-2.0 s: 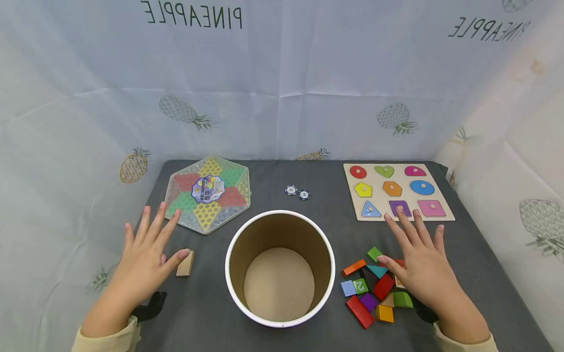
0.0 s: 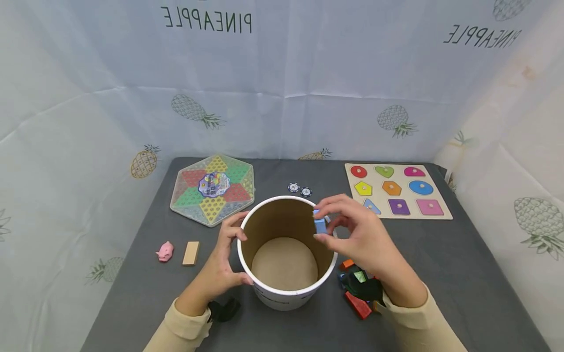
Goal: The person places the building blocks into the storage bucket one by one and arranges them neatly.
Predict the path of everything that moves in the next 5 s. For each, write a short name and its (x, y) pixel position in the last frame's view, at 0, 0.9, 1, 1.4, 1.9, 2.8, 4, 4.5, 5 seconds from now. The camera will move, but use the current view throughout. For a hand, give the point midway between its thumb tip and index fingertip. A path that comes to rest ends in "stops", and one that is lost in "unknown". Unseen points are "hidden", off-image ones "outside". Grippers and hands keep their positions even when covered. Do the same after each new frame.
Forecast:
light blue cube block: (320, 224) (302, 282) stops
green oblong block: (400, 294) (400, 294) (400, 294) (401, 293) (404, 270) (301, 254) (298, 290) stops
orange arch block: (391, 258) (391, 258) (391, 258) (391, 258) (391, 258) (391, 258) (393, 257) (377, 234) (294, 251)
right hand: (318, 231) (405, 272) (404, 280) (399, 296) (406, 274) (300, 255) (390, 260) (372, 239) (299, 254)

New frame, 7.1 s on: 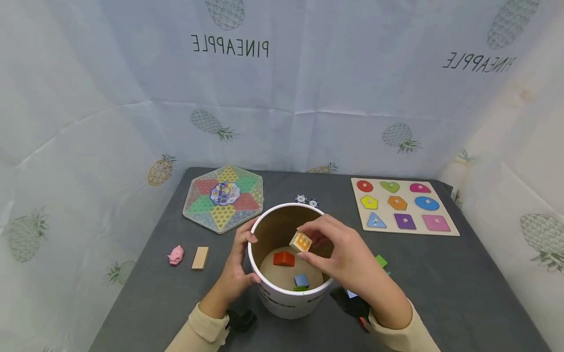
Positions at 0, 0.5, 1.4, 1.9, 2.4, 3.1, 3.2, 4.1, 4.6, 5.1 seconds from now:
wooden cube with orange print: (300, 242) (294, 251) (281, 269) stops
teal triangle block: hidden hidden (381, 276) (383, 276) (384, 251) (295, 247) (291, 250) (293, 290) stops
right hand: (300, 250) (326, 253) (380, 279) (383, 280) (391, 255) (299, 254) (295, 256) (347, 261) (344, 281) (346, 276)

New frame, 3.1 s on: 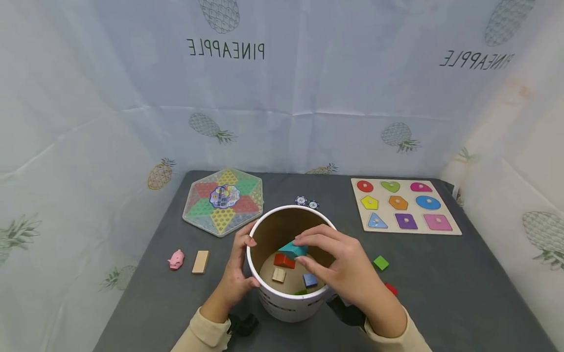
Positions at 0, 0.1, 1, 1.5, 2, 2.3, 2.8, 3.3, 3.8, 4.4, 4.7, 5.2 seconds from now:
teal triangle block: (293, 249) (289, 252) (291, 292) (291, 292) (291, 292) (291, 292) (291, 292) (291, 292) hidden hidden hidden hidden
orange rectangular block: (357, 273) (357, 273) (357, 273) (353, 278) (354, 273) (355, 254) (350, 229) (292, 265) (275, 270) stops
green cube block: (381, 263) (381, 263) (381, 263) (381, 263) (381, 263) (381, 263) (381, 263) (381, 263) (381, 263) (378, 266) (378, 265) (362, 227)
right hand: (296, 256) (293, 259) (347, 262) (345, 283) (346, 277) (353, 255) (350, 230) (293, 260) (358, 236) (375, 271) (375, 267) (363, 238)

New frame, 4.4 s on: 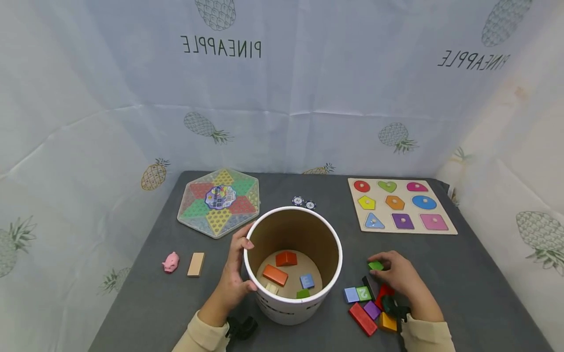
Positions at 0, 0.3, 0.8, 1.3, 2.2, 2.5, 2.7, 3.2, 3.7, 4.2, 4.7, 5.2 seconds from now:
green cube block: (375, 266) (375, 265) (361, 230) (292, 256) (270, 263) stops
yellow cube block: (388, 322) (388, 322) (388, 322) (388, 322) (388, 322) (389, 321) (387, 318) (384, 286) (330, 245) (292, 260) (300, 293) (300, 293)
right hand: (373, 271) (373, 268) (362, 241) (293, 266) (389, 302) (384, 332) (381, 326) (377, 287) (327, 251) (298, 254) (362, 291) (365, 332)

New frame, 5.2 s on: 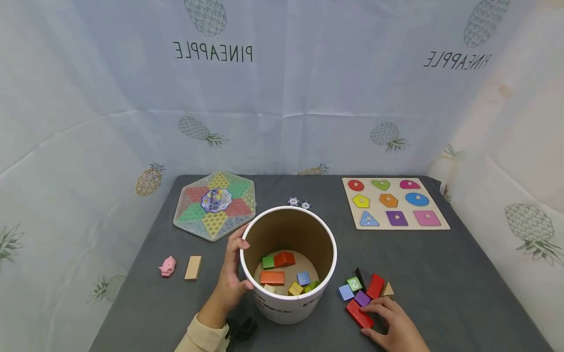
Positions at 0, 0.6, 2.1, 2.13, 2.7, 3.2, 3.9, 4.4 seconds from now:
long red block: (360, 315) (358, 279) (297, 265) stops
light blue cube block: (345, 292) (345, 292) (345, 292) (345, 292) (334, 280) (358, 245) (301, 243) (288, 285)
right hand: (362, 327) (358, 285) (334, 257) (332, 260) (327, 285) (349, 249) (300, 251) (315, 248)

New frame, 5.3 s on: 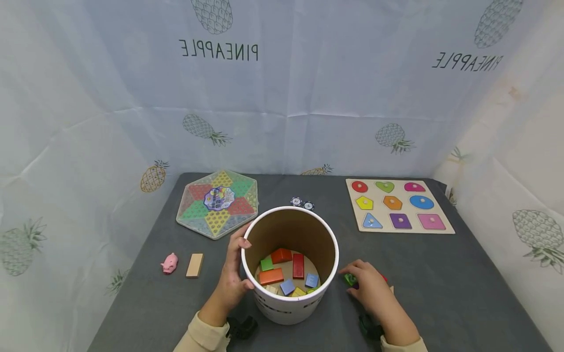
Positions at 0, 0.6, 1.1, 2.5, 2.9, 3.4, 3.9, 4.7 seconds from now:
green number cube: (350, 280) (348, 274) (363, 237) (277, 290) stops
plain wooden triangle block: hidden hidden hidden (390, 292) (384, 287) (391, 265) (325, 242) (300, 258)
right hand: (345, 287) (344, 279) (360, 237) (392, 284) (382, 290) (389, 268) (324, 248) (359, 248)

